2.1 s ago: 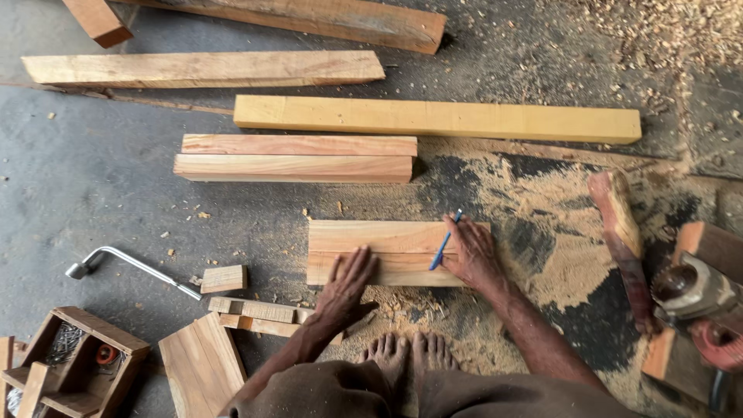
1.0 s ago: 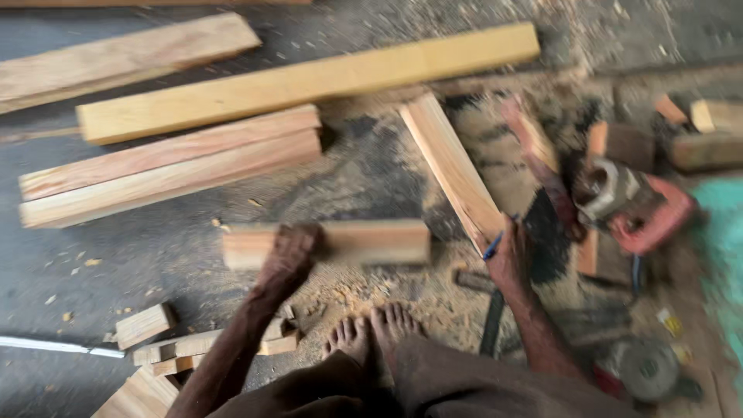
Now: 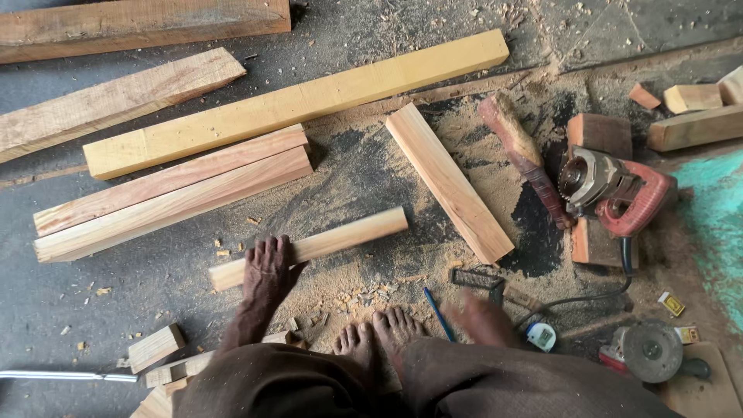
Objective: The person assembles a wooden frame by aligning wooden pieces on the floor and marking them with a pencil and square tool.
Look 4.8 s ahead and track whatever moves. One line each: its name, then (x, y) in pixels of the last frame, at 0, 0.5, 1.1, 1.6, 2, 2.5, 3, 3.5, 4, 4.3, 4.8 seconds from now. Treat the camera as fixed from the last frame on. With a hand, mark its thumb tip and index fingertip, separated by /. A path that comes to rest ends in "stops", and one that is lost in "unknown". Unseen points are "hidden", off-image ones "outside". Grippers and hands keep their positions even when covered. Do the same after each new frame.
short wide wooden block: (449, 183) (450, 184) (439, 176) (387, 183) (355, 216) (434, 186) (497, 187) (472, 168) (454, 154) (419, 177) (426, 177)
short narrow wooden block: (310, 248) (315, 243) (317, 247) (263, 262) (268, 219) (340, 217) (373, 218) (286, 285) (240, 286) (239, 286) (232, 284)
left hand: (305, 267)/(282, 246) (303, 270)/(281, 239) (302, 273)/(279, 240) (253, 292)/(232, 275) (251, 287)/(222, 276) (396, 226)/(380, 203) (374, 257)/(353, 223) (275, 319)/(280, 310) (265, 329)/(232, 302) (267, 330)/(227, 298) (259, 323)/(220, 296)
right hand: (451, 308)/(463, 306) (467, 246)/(496, 228) (462, 230)/(481, 203) (396, 247)/(416, 209) (374, 274)/(385, 245) (436, 240)/(433, 232) (317, 192)/(324, 173) (297, 87)/(311, 61) (427, 55)/(444, 38) (430, 181)/(456, 141) (445, 228)/(463, 195)

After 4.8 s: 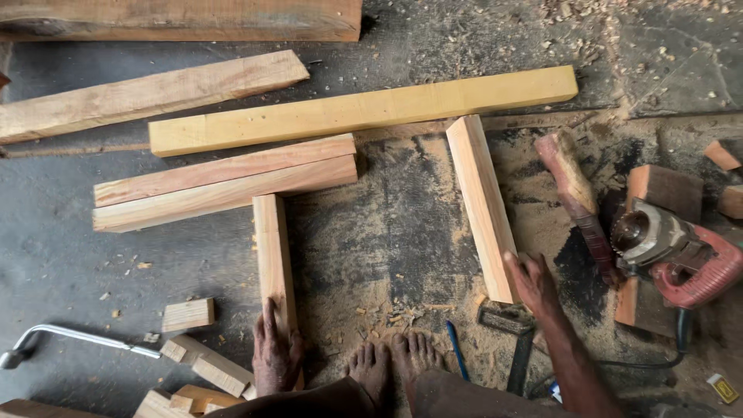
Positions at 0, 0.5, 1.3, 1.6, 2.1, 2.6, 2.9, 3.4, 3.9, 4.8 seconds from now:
short wide wooden block: (485, 209) (496, 207) (524, 219) (524, 218) (524, 218) (524, 218) (524, 218) (524, 218) (536, 215) (533, 233)
short narrow wooden block: (277, 290) (278, 291) (285, 279) (284, 283) (284, 294) (280, 297) (278, 291) (297, 271) (285, 280) (281, 284)
long pale wooden rail: (225, 194) (225, 194) (225, 194) (225, 194) (220, 159) (288, 176) (382, 178) (388, 170) stops
left hand: (296, 333)/(264, 300) (298, 336)/(268, 301) (302, 315)/(273, 281) (299, 316)/(272, 289) (302, 328)/(272, 300) (297, 335)/(266, 306) (296, 334)/(264, 304) (299, 256)/(256, 234) (258, 196)/(268, 202) (251, 203)/(263, 203)
right hand: (498, 268)/(523, 237) (495, 260)/(515, 227) (478, 239)/(498, 202) (359, 183)/(371, 161) (333, 192)/(350, 170) (391, 183)/(385, 161) (457, 181)/(454, 139) (474, 187)/(499, 148) (525, 230)/(560, 197) (524, 251)/(550, 213)

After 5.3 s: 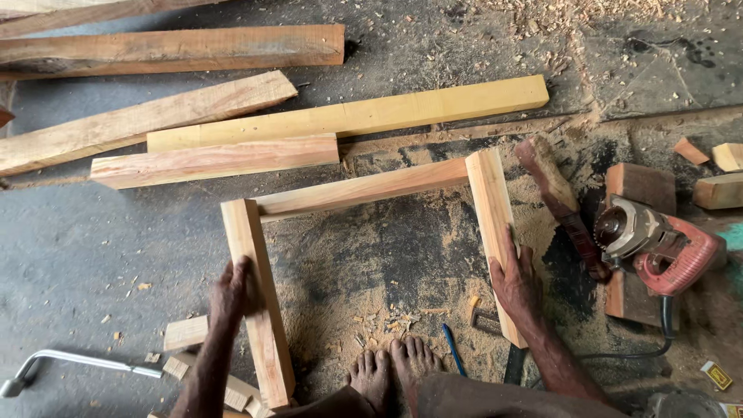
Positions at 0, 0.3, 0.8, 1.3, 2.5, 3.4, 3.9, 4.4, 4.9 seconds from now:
short wide wooden block: (499, 244) (500, 248) (500, 255) (498, 257) (493, 249) (486, 251) (493, 255) (481, 214) (499, 265)
short narrow wooden block: (258, 302) (260, 303) (265, 308) (262, 307) (253, 293) (249, 305) (257, 309) (273, 332) (241, 309)
left hand: (248, 266)/(241, 264) (248, 278)/(253, 275) (259, 309)/(258, 299) (257, 310)/(261, 300) (268, 258)/(215, 242) (223, 237)/(234, 237) (252, 237)/(260, 241) (271, 252)/(260, 248) (260, 309)/(223, 300)
right hand: (493, 263)/(512, 227) (493, 264)/(513, 228) (493, 261)/(513, 225) (488, 254)/(507, 217) (484, 247)/(501, 210) (480, 252)/(496, 215) (477, 260)/(495, 226) (443, 243)/(461, 208) (485, 259)/(504, 223)

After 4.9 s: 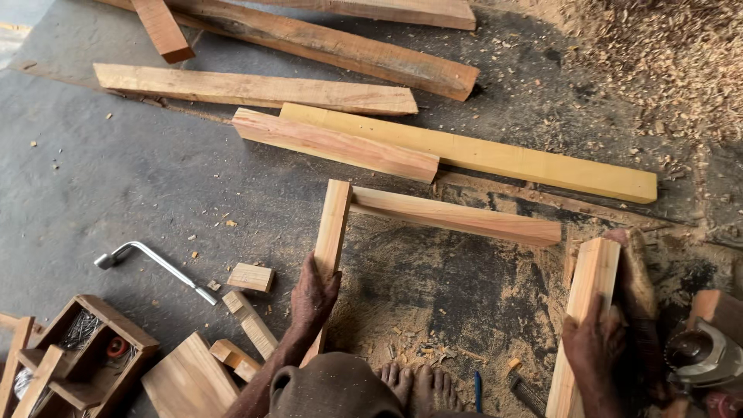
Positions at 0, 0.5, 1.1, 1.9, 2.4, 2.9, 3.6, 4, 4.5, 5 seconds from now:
short narrow wooden block: (325, 267) (324, 288) (363, 313) (361, 322) stops
long pale wooden rail: (450, 217) (450, 217) (463, 204) (488, 239) (491, 262) (488, 253) (495, 254) (490, 267) (491, 241) (488, 246)
blue pencil: (478, 391) (478, 391) (478, 391) (478, 391) (478, 391) (478, 391) outside (489, 400) (410, 279) (407, 276)
left hand: (339, 274)/(310, 253) (326, 238)/(326, 238) (385, 275)/(373, 261) (418, 230)/(408, 229) (409, 252)/(407, 250) (409, 256)/(404, 249) (407, 247)/(401, 246) stops
right hand: (566, 318)/(603, 291) (499, 321)/(504, 304) (485, 251)/(502, 214) (492, 316)/(513, 289) (488, 356)/(507, 314) (490, 352)/(506, 307) outside (480, 412)/(479, 405) (408, 289)/(407, 270) (405, 284)/(406, 266)

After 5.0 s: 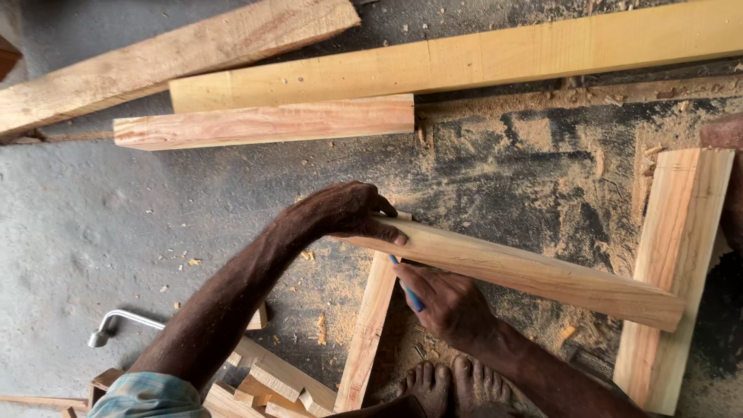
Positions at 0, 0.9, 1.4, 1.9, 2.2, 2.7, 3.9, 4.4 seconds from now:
short narrow wooden block: (370, 319) (370, 319) (370, 319) (375, 321) (353, 286) (305, 224) (302, 197) (302, 197)
long pale wooden rail: (511, 269) (508, 267) (493, 257) (558, 249) (593, 224) (569, 227) (558, 204) (558, 204)
long pink-grained wooden rail: (265, 123) (265, 123) (265, 123) (265, 123) (265, 123) (265, 123) (296, 267) (308, 275)
blue pencil: (406, 284) (401, 287) (531, 246) (607, 261) (659, 254) (618, 243) (388, 326) (404, 238)
left hand: (401, 247)/(391, 221) (405, 246)/(394, 223) (403, 240)/(391, 214) (391, 344)/(364, 282) (359, 294)/(324, 265) (321, 192)/(269, 154) (144, 354)/(174, 328) (254, 362)/(175, 371)
right hand: (409, 284)/(403, 266) (408, 287)/(398, 270) (496, 297)/(515, 256) (560, 283)/(588, 247) (598, 259)/(644, 237) (571, 265)/(604, 243) (411, 370)/(396, 342) (434, 299)/(411, 263)

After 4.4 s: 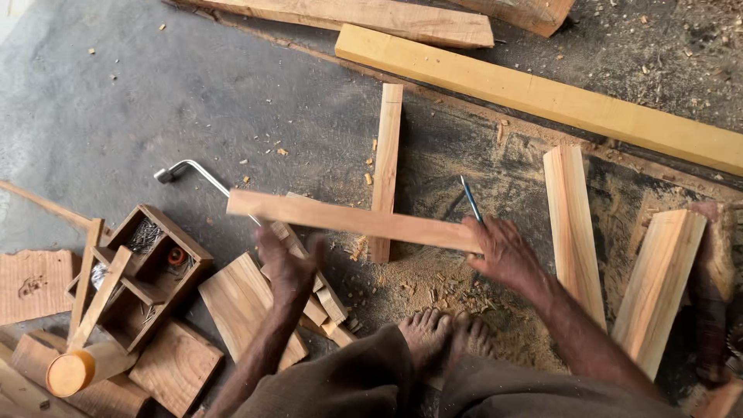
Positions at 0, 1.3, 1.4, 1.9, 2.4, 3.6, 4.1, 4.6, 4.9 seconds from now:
long pink-grained wooden rail: (360, 222) (366, 242) (369, 244) (368, 244) (369, 248) (379, 261) (386, 261) (443, 251) (546, 264)
blue pencil: (471, 201) (476, 211) (477, 212) (478, 211) (503, 192) (399, 207) (422, 230) (499, 238) (587, 267)
left hand: (326, 235)/(274, 207) (365, 253)/(367, 221) (366, 253)/(368, 221) (363, 253)/(368, 222) (362, 249)/(368, 219) (364, 252)/(375, 220) (366, 258)/(374, 225) (308, 238)/(278, 207) (367, 238)/(339, 204)
right hand: (470, 260)/(466, 223) (474, 271)/(473, 236) (474, 272)/(474, 237) (477, 273)/(477, 237) (476, 238)/(479, 187) (399, 211)/(393, 216) (425, 264)/(413, 223) (480, 275)/(486, 242) (542, 297)/(572, 265)

